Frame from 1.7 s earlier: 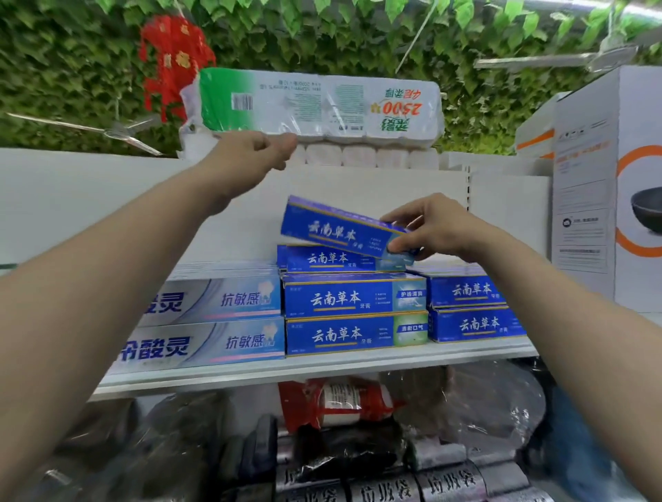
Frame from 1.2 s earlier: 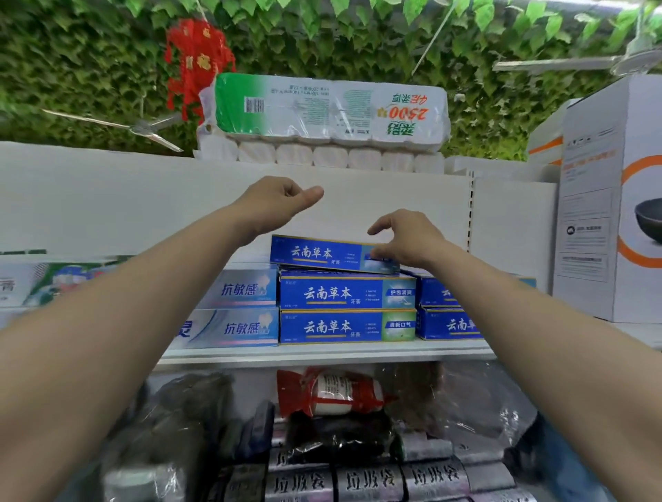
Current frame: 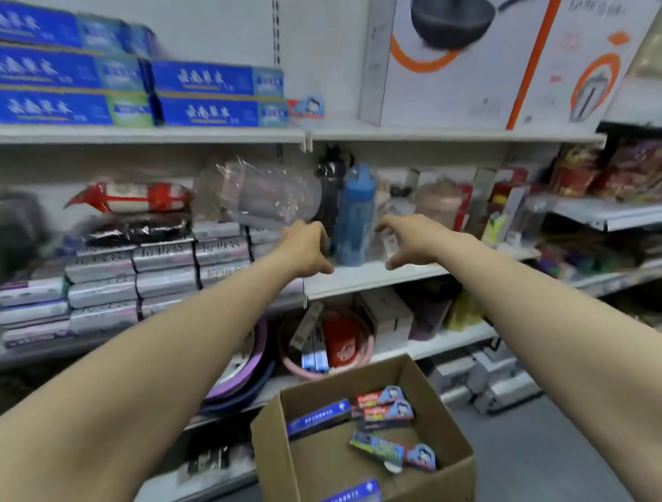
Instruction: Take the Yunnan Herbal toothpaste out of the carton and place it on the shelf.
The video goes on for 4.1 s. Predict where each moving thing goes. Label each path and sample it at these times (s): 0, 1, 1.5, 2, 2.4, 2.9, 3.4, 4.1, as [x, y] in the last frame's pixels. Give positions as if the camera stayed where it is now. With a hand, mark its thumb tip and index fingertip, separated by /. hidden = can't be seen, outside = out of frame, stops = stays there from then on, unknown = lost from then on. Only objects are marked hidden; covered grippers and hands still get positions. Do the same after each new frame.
blue Yunnan Herbal toothpaste box with green end: [319, 417] [319, 417] [319, 417] [320, 414] [318, 419] [320, 440] [333, 441] [308, 320]
blue Yunnan Herbal toothpaste box: [350, 494] [350, 494] [339, 499] [369, 425] [380, 419] [379, 421] [378, 393] [380, 301]
left hand: [334, 270]/[323, 240] [335, 441]/[322, 444] [329, 437]/[316, 439] [321, 417]/[309, 418] [325, 430]/[311, 413] [324, 446]/[319, 426] [338, 441]/[337, 436] [317, 328]/[309, 318]
right hand: [385, 269]/[378, 230] [362, 480]/[366, 464] outside/[350, 479] [381, 438]/[379, 440] [390, 434]/[386, 440] [388, 435]/[385, 445] [386, 416]/[383, 417] [371, 337]/[370, 326]

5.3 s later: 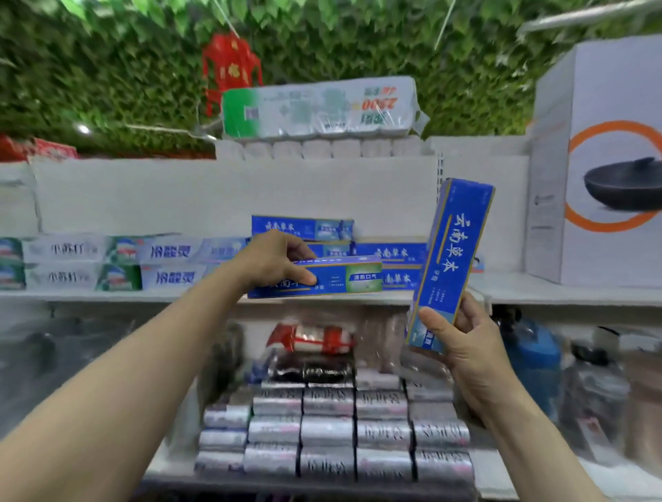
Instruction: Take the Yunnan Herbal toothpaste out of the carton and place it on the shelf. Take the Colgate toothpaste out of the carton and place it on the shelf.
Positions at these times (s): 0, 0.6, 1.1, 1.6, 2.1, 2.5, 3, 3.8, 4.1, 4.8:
blue Yunnan Herbal toothpaste box with green end: [316, 277] [295, 227] [298, 228] [292, 225] [286, 225] [286, 225] hidden hidden hidden hidden
blue Yunnan Herbal toothpaste box: [450, 265] [351, 222] [335, 203] [338, 201] [315, 197] [268, 201] [271, 221] [291, 233] hidden hidden
left hand: [315, 284]/[312, 264] [292, 229]/[292, 216] [316, 230]/[317, 207] [317, 233]/[314, 215] [313, 210]/[311, 189] [262, 164]/[271, 154] [271, 226]/[270, 206] [507, 378]/[487, 331] outside outside
right hand: [424, 318]/[429, 289] [352, 273]/[377, 249] [339, 248]/[362, 236] [347, 246]/[360, 233] [327, 239]/[346, 227] [308, 222]/[316, 207] [314, 228]/[329, 206] [551, 385]/[545, 336] outside/[598, 492] outside

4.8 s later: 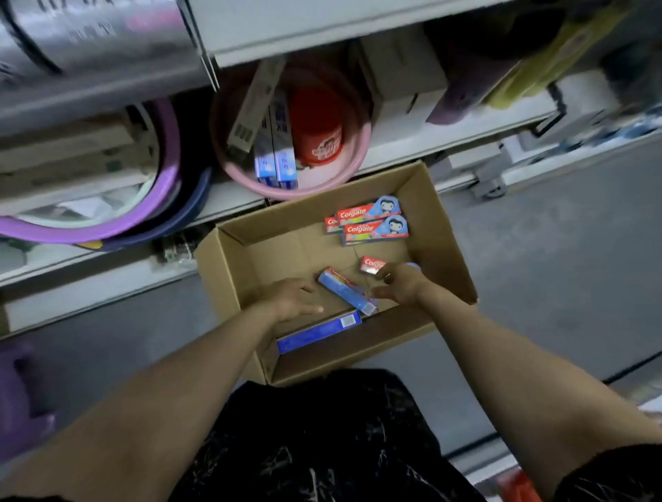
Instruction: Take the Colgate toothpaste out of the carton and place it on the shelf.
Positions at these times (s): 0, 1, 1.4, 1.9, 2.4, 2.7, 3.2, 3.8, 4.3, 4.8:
blue Yunnan Herbal toothpaste box: [319, 331] [323, 332] [324, 333] [323, 332] [321, 315] [324, 315] [331, 278] [328, 177] hidden hidden
red and blue Colgate toothpaste box: [346, 291] [348, 290] [347, 276] [354, 266] [355, 268] [356, 267] [381, 237] [542, 78] hidden hidden
left hand: [323, 312]/[312, 292] [323, 327]/[307, 330] [322, 329]/[309, 329] [322, 329]/[288, 327] [315, 298]/[296, 313] [323, 326]/[309, 315] [336, 291]/[323, 294] [318, 201]/[309, 180] unknown
right hand: [371, 296]/[378, 281] [349, 291]/[355, 292] [350, 291]/[360, 285] [359, 271]/[364, 268] [361, 273]/[366, 270] [361, 271]/[365, 269] [388, 260]/[385, 251] [530, 164]/[511, 115] unknown

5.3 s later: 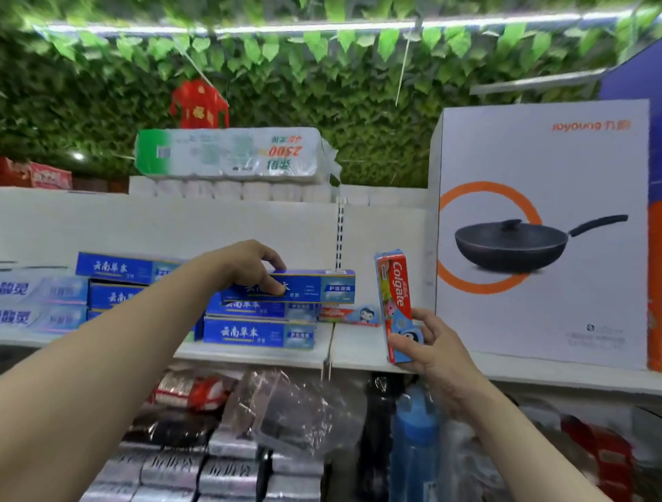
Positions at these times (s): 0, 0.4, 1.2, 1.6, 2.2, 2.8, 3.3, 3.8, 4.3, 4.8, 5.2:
blue Yunnan Herbal toothpaste box: [290, 287] [272, 277] [266, 276] stops
red and blue Colgate toothpaste box: [397, 306] [373, 296] [372, 303] [362, 323] stops
left hand: [283, 293]/[284, 275] [268, 279]/[270, 265] [350, 271]/[351, 250] [363, 296]/[362, 275] [396, 341]/[377, 308] outside outside outside outside outside outside
right hand: [386, 339]/[396, 316] [365, 322]/[376, 303] [383, 318]/[392, 304] [381, 323]/[385, 307] [447, 366]/[452, 324] outside outside outside outside outside outside

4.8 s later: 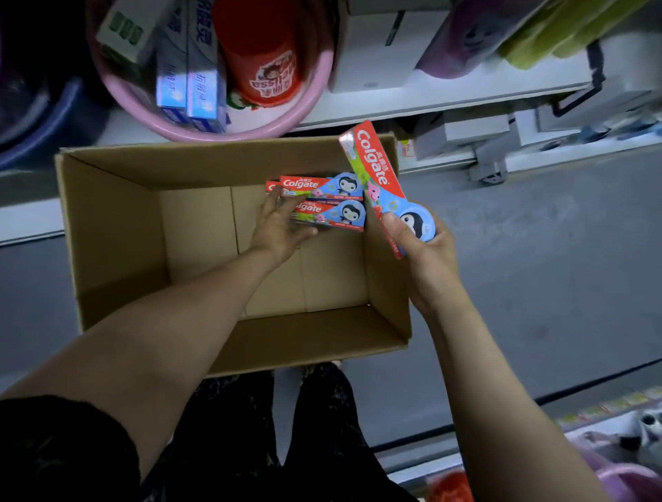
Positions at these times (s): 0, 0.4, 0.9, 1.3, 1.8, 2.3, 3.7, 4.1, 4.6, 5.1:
red and blue Colgate toothpaste box: [386, 188] [394, 189] [394, 187] [406, 176] hidden hidden hidden hidden hidden hidden
red and blue Colgate toothpaste box: [328, 213] [327, 218] [326, 233] [306, 222] hidden hidden hidden hidden hidden hidden
left hand: [315, 233]/[305, 198] [317, 248]/[297, 198] [329, 246]/[318, 244] [292, 210]/[293, 247] unknown
right hand: [383, 221]/[387, 212] [391, 217]/[394, 210] [388, 215]/[391, 209] [400, 215]/[395, 205] unknown

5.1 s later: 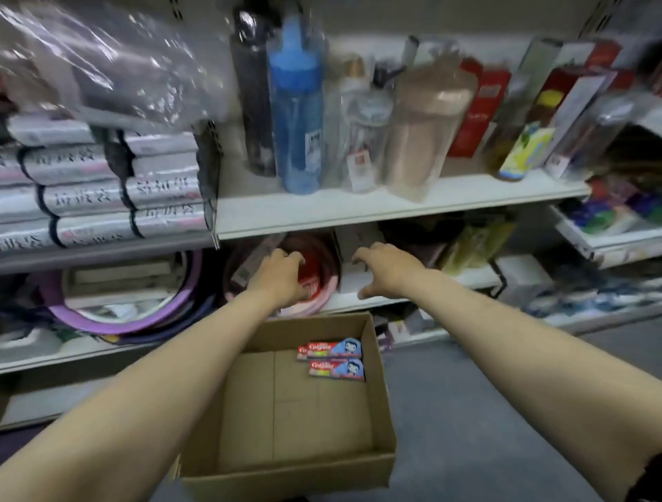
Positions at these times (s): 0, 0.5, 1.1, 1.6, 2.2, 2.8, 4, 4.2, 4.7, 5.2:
red and blue Colgate toothpaste box: [334, 349] [334, 349] [324, 358] [350, 318] [352, 319] [363, 307] outside outside outside outside
red and blue Colgate toothpaste box: [336, 368] [336, 368] [336, 368] [335, 371] [342, 384] [313, 379] outside outside outside outside
left hand: [311, 296]/[302, 262] [298, 359]/[291, 350] [287, 375]/[277, 370] [324, 374]/[319, 358] [338, 397]/[321, 378] [318, 369]/[319, 380] outside outside outside outside
right hand: [356, 296]/[355, 259] [330, 358]/[342, 343] [321, 374]/[337, 358] [353, 324]/[358, 326] [358, 331]/[361, 328] [367, 315]/[364, 319] outside outside outside outside

